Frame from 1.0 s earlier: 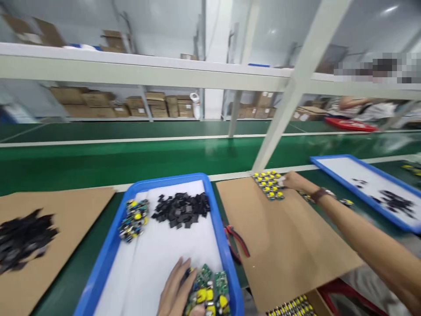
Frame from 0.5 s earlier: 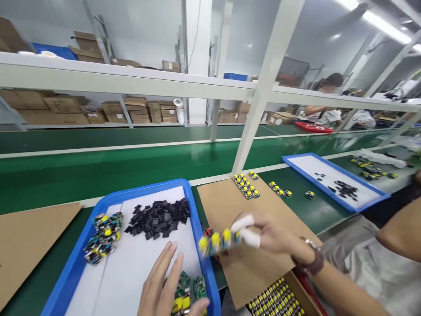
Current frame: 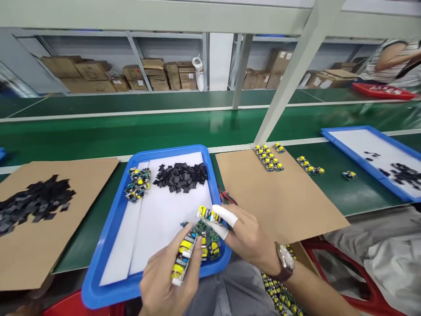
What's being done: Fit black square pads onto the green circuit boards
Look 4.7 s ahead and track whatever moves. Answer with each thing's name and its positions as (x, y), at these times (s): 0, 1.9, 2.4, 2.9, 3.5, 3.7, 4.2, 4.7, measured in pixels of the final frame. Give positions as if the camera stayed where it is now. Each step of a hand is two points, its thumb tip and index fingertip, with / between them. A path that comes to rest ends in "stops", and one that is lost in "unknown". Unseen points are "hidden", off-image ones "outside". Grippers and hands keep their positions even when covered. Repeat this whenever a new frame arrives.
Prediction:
green circuit board strip with yellow transformers: (183, 258) hidden hidden hidden (176, 245) (184, 237) (185, 231) (179, 238)
short green circuit board piece with yellow transformers: (209, 215) (272, 146) (271, 146) (275, 149) stops
right hand: (219, 226)/(211, 208) (271, 146)/(274, 142) (270, 145)/(273, 141) (258, 162)/(257, 152) (211, 238)/(196, 230) (212, 244)/(202, 231) (210, 205)/(204, 203) (193, 193)/(190, 198)

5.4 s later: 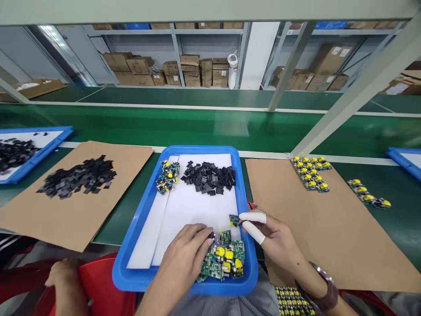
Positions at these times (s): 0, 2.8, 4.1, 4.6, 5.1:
green circuit board strip with yellow transformers: (210, 238) (238, 247) (230, 239) (223, 245) (215, 251)
black square pad: (237, 220) (251, 234) (246, 234) (238, 242) (230, 250)
left hand: (209, 239)/(216, 231) (242, 258)/(238, 231) (235, 258)/(234, 244) unknown
right hand: (246, 224)/(239, 219) (257, 245)/(254, 223) (245, 247)/(240, 228) unknown

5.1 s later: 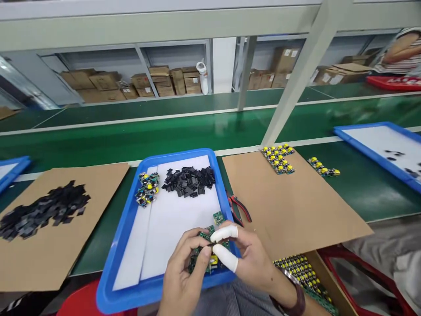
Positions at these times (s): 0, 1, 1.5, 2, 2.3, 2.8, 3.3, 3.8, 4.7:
green circuit board strip with yellow transformers: (199, 248) hidden hidden hidden (200, 258) (202, 249) (205, 242) (199, 251) (200, 247)
black square pad: (212, 244) hidden hidden (218, 236) (214, 248) (211, 241) (219, 239) (212, 244) (208, 246)

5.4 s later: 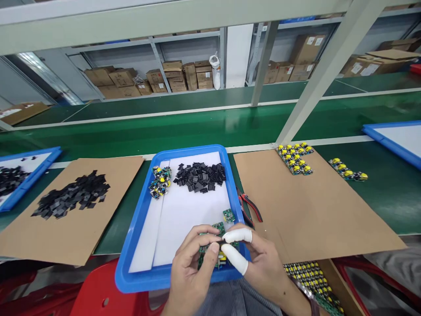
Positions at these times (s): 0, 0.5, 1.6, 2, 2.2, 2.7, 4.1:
green circuit board strip with yellow transformers: (205, 250) (207, 249) (207, 260) stops
black square pad: (222, 242) (222, 244) (225, 254) (223, 250) (224, 255) (226, 250) (223, 253)
left hand: (216, 246)/(221, 246) (215, 251)/(222, 243) (221, 256)/(225, 263) (215, 253)/(220, 253) (217, 258)/(222, 260) (222, 254)/(227, 252) (215, 260)/(222, 256)
right hand: (227, 248)/(225, 243) (235, 248)/(222, 250) (227, 258)/(226, 258) (231, 256)/(222, 249) (231, 256)/(227, 256) (232, 250)/(226, 249) (228, 253)/(222, 251)

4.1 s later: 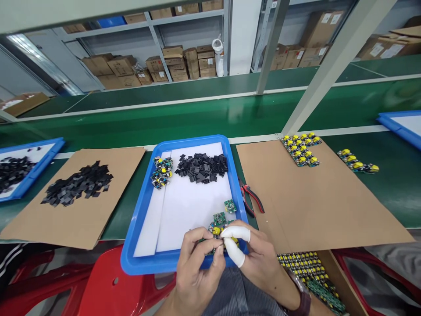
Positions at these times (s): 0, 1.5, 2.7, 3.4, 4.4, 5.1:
green circuit board strip with yellow transformers: (205, 246) (204, 237) (203, 238) (210, 232) (212, 230) (208, 232)
black square pad: (222, 241) (219, 246) (220, 244) (223, 231) (219, 228) (217, 228)
left hand: (215, 248)/(222, 244) (220, 251)/(221, 248) (215, 250)/(220, 249) (210, 240)/(213, 220) (211, 242)/(216, 225) (212, 237)/(211, 220)
right hand: (227, 242)/(222, 240) (223, 250)/(219, 245) (222, 253)/(219, 236) (229, 237)/(223, 229) (224, 230)/(223, 231) (221, 237)/(216, 221)

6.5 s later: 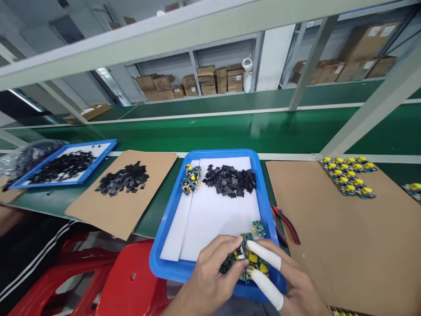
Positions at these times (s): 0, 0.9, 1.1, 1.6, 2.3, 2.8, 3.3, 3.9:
green circuit board strip with yellow transformers: (234, 255) (218, 253) (216, 250) (215, 249) (214, 249) (216, 250) (216, 242) (233, 245)
black square pad: hidden hidden hidden hidden (225, 202) (233, 210) (239, 231) (237, 245)
left hand: (237, 256)/(241, 237) (220, 246)/(228, 242) (217, 250)/(225, 242) (217, 254)/(223, 247) (216, 251)/(221, 243) (215, 256)/(222, 243) (218, 246)/(221, 231) (232, 244)/(232, 234)
right hand: (260, 271)/(251, 247) (254, 208)/(245, 208) (239, 196)/(232, 200) (238, 194)/(233, 196) (239, 195)/(234, 203) (247, 211)/(239, 215) (246, 237)/(241, 234) (247, 252)/(242, 232)

